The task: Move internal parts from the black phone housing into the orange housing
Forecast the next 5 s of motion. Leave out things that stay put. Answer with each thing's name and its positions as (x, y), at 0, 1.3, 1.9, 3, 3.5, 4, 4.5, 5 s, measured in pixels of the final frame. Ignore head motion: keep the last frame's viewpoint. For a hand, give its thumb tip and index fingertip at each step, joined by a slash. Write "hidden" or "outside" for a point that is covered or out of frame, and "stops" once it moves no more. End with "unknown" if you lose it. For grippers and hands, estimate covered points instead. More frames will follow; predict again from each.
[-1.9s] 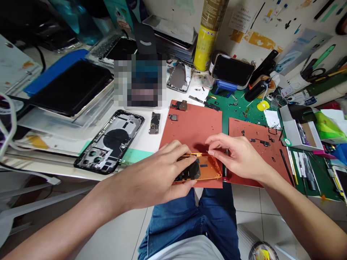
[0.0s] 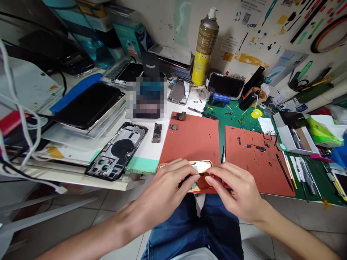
precision screwdriver with red cap: (224, 157) (224, 157) (224, 157) (224, 157) (227, 162) (221, 168) (210, 179) (207, 174)
left hand: (197, 174)/(199, 185) (195, 189)/(199, 169) (195, 188)/(201, 167) (195, 186)/(193, 175) (194, 183)/(191, 169) (195, 187)/(187, 171) (198, 188)/(190, 171) (198, 185)/(190, 171)
right hand: (212, 179)/(203, 174) (209, 164)/(203, 165) (212, 165)/(204, 165) unknown

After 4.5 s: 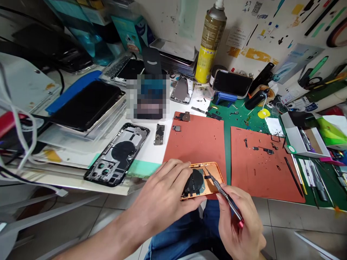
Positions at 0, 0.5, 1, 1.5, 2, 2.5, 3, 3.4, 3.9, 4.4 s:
precision screwdriver with red cap: (223, 194) (218, 189) (215, 187) (214, 185) (215, 185) (215, 183) stops
left hand: (203, 194)/(196, 176) (204, 191)/(195, 177) (205, 190)/(193, 178) (206, 191)/(192, 183) (205, 190)/(193, 181) stops
right hand: (221, 195)/(231, 194) (219, 191)/(220, 192) (216, 192)/(216, 193) (216, 197)/(210, 193) (217, 196)/(213, 197) (218, 197)/(213, 195) (219, 198)/(213, 194) (218, 196)/(214, 192) (223, 192)/(220, 193) (222, 192)/(219, 194)

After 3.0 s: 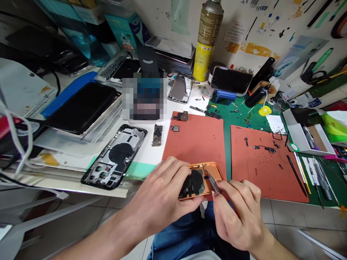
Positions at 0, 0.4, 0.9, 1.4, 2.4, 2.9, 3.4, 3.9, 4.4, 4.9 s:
precision screwdriver with red cap: (214, 186) (214, 185) (217, 185) (217, 186) (216, 185) (216, 185) (217, 185) (238, 181) (238, 175) (238, 177)
left hand: (201, 190)/(193, 183) (203, 192)/(192, 184) (202, 193)/(192, 183) (202, 193)/(192, 182) (201, 193)/(192, 182) (201, 193)/(192, 182) (201, 193)/(192, 182) (202, 195)/(197, 177) (203, 182)/(205, 166) (203, 168)/(205, 175)
right hand: (219, 200)/(213, 196) (217, 198)/(214, 194) (223, 194)/(219, 195) (222, 194)/(219, 196) (220, 192)/(218, 195) (217, 194)/(216, 195) (222, 194)/(218, 195) (237, 181)/(244, 178) (244, 176)/(245, 170) (246, 176)/(245, 171)

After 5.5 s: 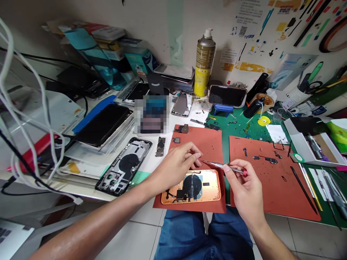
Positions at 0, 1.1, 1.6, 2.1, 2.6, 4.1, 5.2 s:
precision screwdriver with red cap: (226, 168) (259, 191) (260, 193) (233, 203) (204, 199) (225, 170) (225, 170)
tiny metal clip: (200, 160) (206, 158) (207, 156) (206, 157) (206, 157) (206, 157) (203, 170)
left hand: (203, 154)/(202, 159) (206, 155)/(207, 161) (205, 153)/(207, 155) (189, 207)/(199, 176) (191, 200)/(195, 183) (184, 193)/(200, 177) (194, 175)/(201, 171)
right hand: (226, 166)/(229, 167) (257, 190)/(263, 189) (260, 193)/(265, 193) (228, 209)/(237, 206) (205, 204)/(202, 206) (216, 165)/(211, 164) (213, 168)/(207, 176)

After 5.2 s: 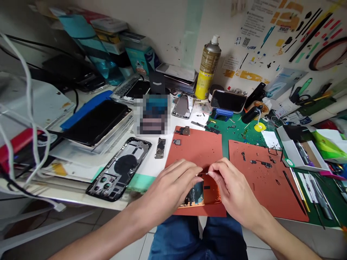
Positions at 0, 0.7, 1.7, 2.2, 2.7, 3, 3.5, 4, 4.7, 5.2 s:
precision screwdriver with red cap: (229, 173) (229, 173) (229, 173) (229, 173) (229, 173) (229, 173) (229, 173) (232, 184) (255, 184) (236, 167)
left hand: (198, 179)/(205, 175) (200, 191)/(212, 188) (205, 211)/(205, 190) (199, 208)/(203, 183) (201, 203)/(201, 189) (201, 203)/(198, 191) (200, 202)/(199, 191) (199, 200)/(201, 193) (195, 200)/(204, 190) (193, 202)/(203, 186)
right hand: (216, 172)/(211, 180) (216, 186)/(204, 187) (221, 193)/(212, 195) (223, 179)/(213, 181) (221, 175)/(214, 177) (219, 174)/(215, 177) (218, 168)/(214, 173) (224, 168)/(224, 172) (255, 187)/(258, 187) (234, 164)/(242, 163)

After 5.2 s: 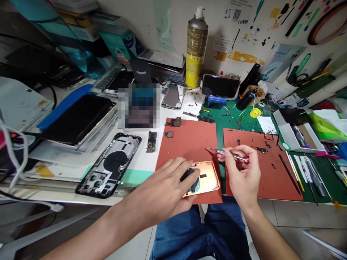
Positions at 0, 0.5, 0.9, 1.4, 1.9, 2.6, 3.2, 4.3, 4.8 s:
precision screwdriver with red cap: (227, 154) (218, 152) (226, 151) (237, 164) (236, 181) (230, 186) (232, 192) (239, 193) (221, 190)
left hand: (188, 192)/(198, 176) (190, 193)/(195, 176) (191, 194)/(196, 174) (194, 195)/(196, 175) (197, 191)/(197, 171) (198, 179)/(199, 184) (196, 178)/(198, 187) (192, 196)/(203, 175) (191, 191)/(204, 177)
right hand: (226, 151)/(236, 150) (218, 152)/(224, 148) (223, 149)/(230, 147) (235, 159)/(242, 159) (238, 176)/(244, 175) (230, 181)/(236, 179) (232, 192)/(237, 188) (234, 194)/(245, 193) (213, 194)/(224, 187)

